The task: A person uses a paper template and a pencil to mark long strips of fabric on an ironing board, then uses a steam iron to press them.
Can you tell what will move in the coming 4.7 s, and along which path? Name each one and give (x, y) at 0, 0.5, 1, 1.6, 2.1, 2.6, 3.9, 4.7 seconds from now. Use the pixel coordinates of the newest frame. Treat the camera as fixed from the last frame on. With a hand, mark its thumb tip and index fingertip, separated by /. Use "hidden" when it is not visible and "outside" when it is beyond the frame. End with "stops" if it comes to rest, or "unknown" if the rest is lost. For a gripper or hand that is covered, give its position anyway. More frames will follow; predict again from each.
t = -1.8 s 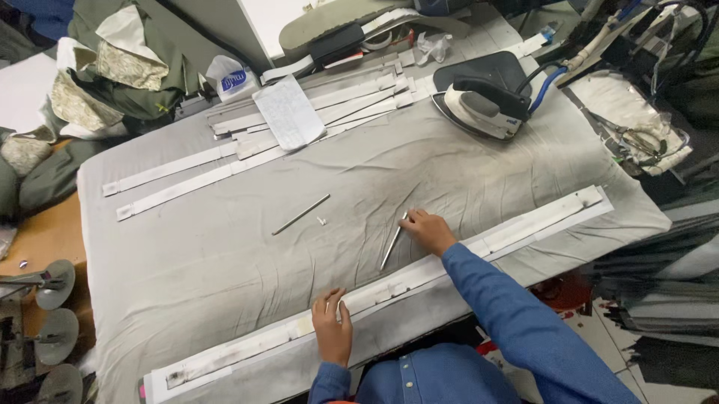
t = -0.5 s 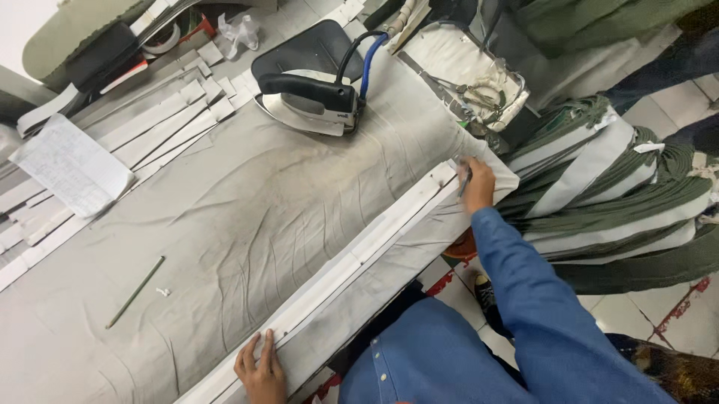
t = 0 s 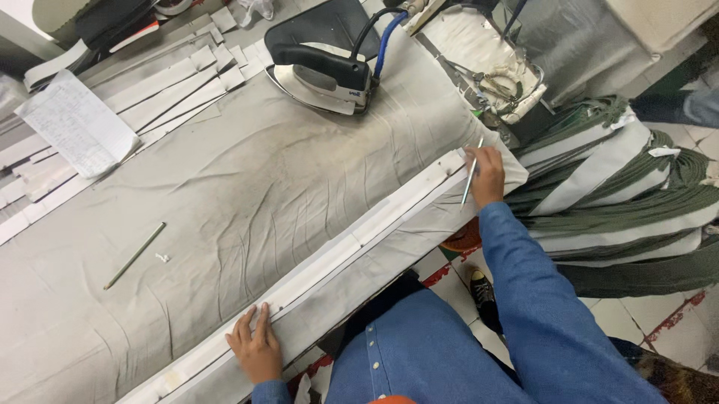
light blue pencil: (472, 171) (457, 188) (431, 204) (280, 318) (300, 326) (317, 318) (489, 194) (497, 168)
long white paper template: (303, 282) (274, 304) (269, 310) (258, 316) stops
left hand: (266, 326)/(268, 311) (260, 334)/(237, 335) (257, 334)/(237, 339) (233, 368)/(232, 341) (236, 364)/(233, 339) (258, 339)/(239, 344) (432, 199)/(438, 180) (441, 190)/(453, 165)
right hand: (469, 161)/(466, 155) (452, 177)/(447, 170) (411, 179)/(407, 175) (256, 337)/(256, 335) (272, 334)/(272, 333) (289, 325)/(288, 323) (456, 186)/(454, 185) (465, 161)/(464, 160)

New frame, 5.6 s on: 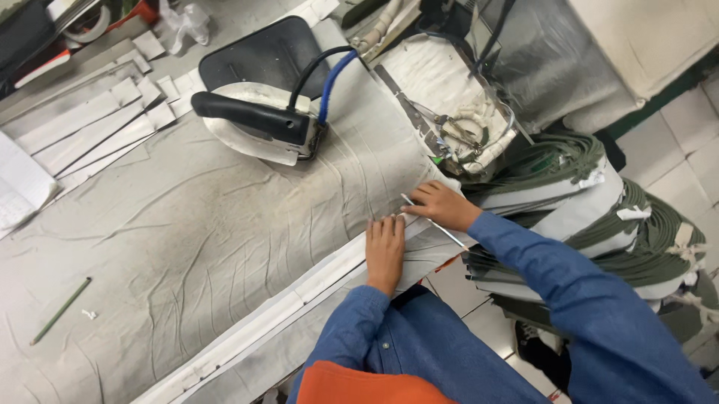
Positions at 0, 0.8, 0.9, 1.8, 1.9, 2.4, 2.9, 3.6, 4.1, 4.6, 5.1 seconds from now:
light blue pencil: (436, 223) (253, 136) (260, 140) (446, 194) (437, 189) (415, 197) (394, 224) (299, 297) (284, 306) (235, 349) (174, 389)
steam iron with black handle: (258, 122) (266, 135) (274, 137) (427, 185) (422, 182) (401, 189) (383, 211) (299, 277) (284, 285) (241, 318) (189, 357)
left hand: (397, 234)/(401, 220) (398, 235)/(396, 216) (398, 233)/(397, 216) (387, 237)/(391, 224) (382, 238)/(386, 225) (362, 247)/(372, 239) (329, 279)/(337, 263) (260, 323)/(270, 316) (244, 339)/(252, 329) (214, 368)/(212, 357) (156, 396)/(162, 393)
right hand: (414, 216)/(410, 214) (228, 143)/(249, 134) (237, 146)/(261, 135) (418, 215)/(422, 189) (409, 210)/(418, 188) (387, 220)/(399, 198) (374, 252)/(372, 224) (280, 325)/(287, 297) (266, 335)/(274, 304) (215, 373)/(227, 343) outside/(167, 382)

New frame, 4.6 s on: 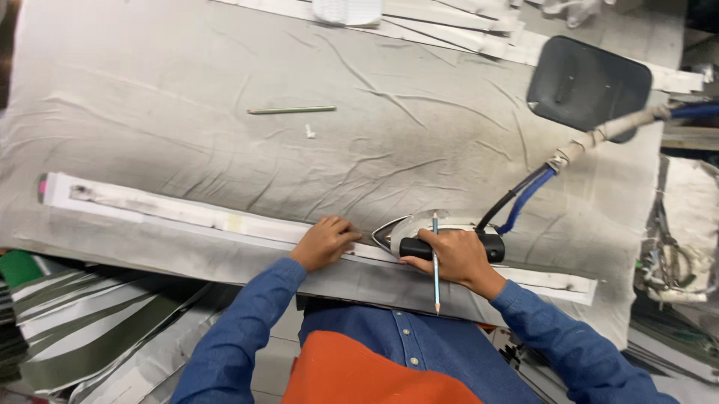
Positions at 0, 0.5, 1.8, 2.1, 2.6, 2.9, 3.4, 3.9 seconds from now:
light blue pencil: (436, 263) (364, 247) (109, 203) (80, 197) (35, 190) outside (20, 185) outside
steam iron with black handle: (433, 241) (374, 231) (167, 189) (143, 184) (104, 180) (58, 165) (93, 173) (45, 164)
left hand: (354, 251)/(358, 242) (291, 230)/(295, 231) (100, 210)/(105, 197) (92, 206)/(93, 192) (67, 205)/(53, 184) (37, 208)/(27, 196) (48, 203)/(57, 182) (18, 211)/(12, 193)
right hand: (407, 266)/(426, 251) (334, 250)/(357, 237) (76, 207)/(115, 194) (44, 199)/(88, 188) outside/(44, 183) outside/(0, 167) outside/(40, 179) outside

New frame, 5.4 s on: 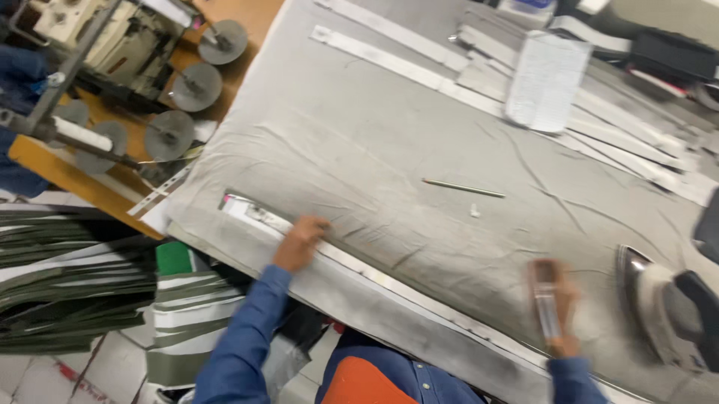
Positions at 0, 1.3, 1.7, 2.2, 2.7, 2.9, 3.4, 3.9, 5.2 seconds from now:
light blue pencil: (547, 309) (365, 295) (473, 350) (529, 388) outside outside outside (524, 348) (412, 344)
long white paper template: (413, 297) (413, 297) (413, 297) (413, 297) (413, 297) (413, 297) (413, 297) (474, 344) (388, 326)
green and white fabric strip: (404, 304) (404, 304) (404, 304) (404, 304) (404, 304) (404, 304) (404, 304) (465, 320) (338, 326)
left hand: (315, 246)/(327, 243) (325, 266)/(333, 262) (426, 316)/(437, 312) (480, 343)/(492, 339) (603, 401)/(624, 401) outside outside (431, 326)/(378, 301) (191, 379)/(193, 400)
right hand: (536, 279)/(541, 267) (359, 297)/(357, 286) (467, 345)/(462, 331) (518, 381)/(510, 365) outside outside outside (511, 339)/(512, 330) (406, 341)/(392, 327)

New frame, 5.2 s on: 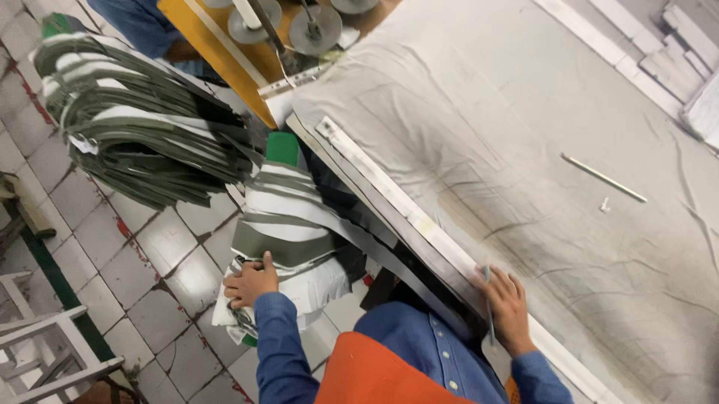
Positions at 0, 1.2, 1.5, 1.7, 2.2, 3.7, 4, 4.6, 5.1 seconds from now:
light blue pencil: (490, 303) (492, 349) outside outside outside outside outside outside outside
long white paper template: (477, 276) (620, 296) (620, 296) (620, 296) (620, 296) (620, 296) (620, 296) (608, 289) (545, 291)
green and white fabric strip: (275, 244) (312, 250) (463, 283) (449, 261) (487, 268) (502, 268) (528, 290) stops
right hand: (484, 298)/(474, 281) (478, 377)/(472, 354) outside outside outside outside outside outside outside

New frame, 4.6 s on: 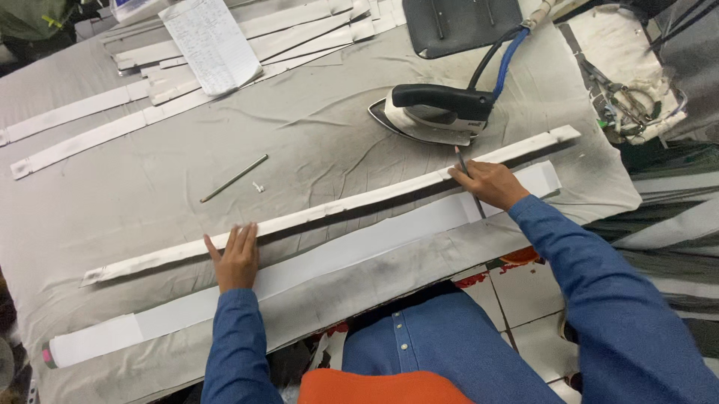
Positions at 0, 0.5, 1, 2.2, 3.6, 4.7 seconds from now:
light blue pencil: (470, 182) (539, 209) (585, 184) (554, 205) (344, 258) (272, 243)
long white paper template: (337, 206) (309, 266) (337, 258) (335, 258) (301, 270) (298, 268)
green and white fabric strip: (315, 261) (315, 261) (315, 261) (315, 261) (291, 284) (273, 289)
left hand: (252, 248)/(256, 232) (265, 307)/(264, 285) (299, 293)/(302, 273) (309, 287)/(310, 269) (111, 341)/(101, 340) (161, 310)/(111, 331)
right hand: (465, 186)/(456, 179) (526, 204)/(530, 193) (571, 174)/(577, 177) (552, 204)/(543, 194) (344, 249)/(321, 262) (248, 251)/(246, 246)

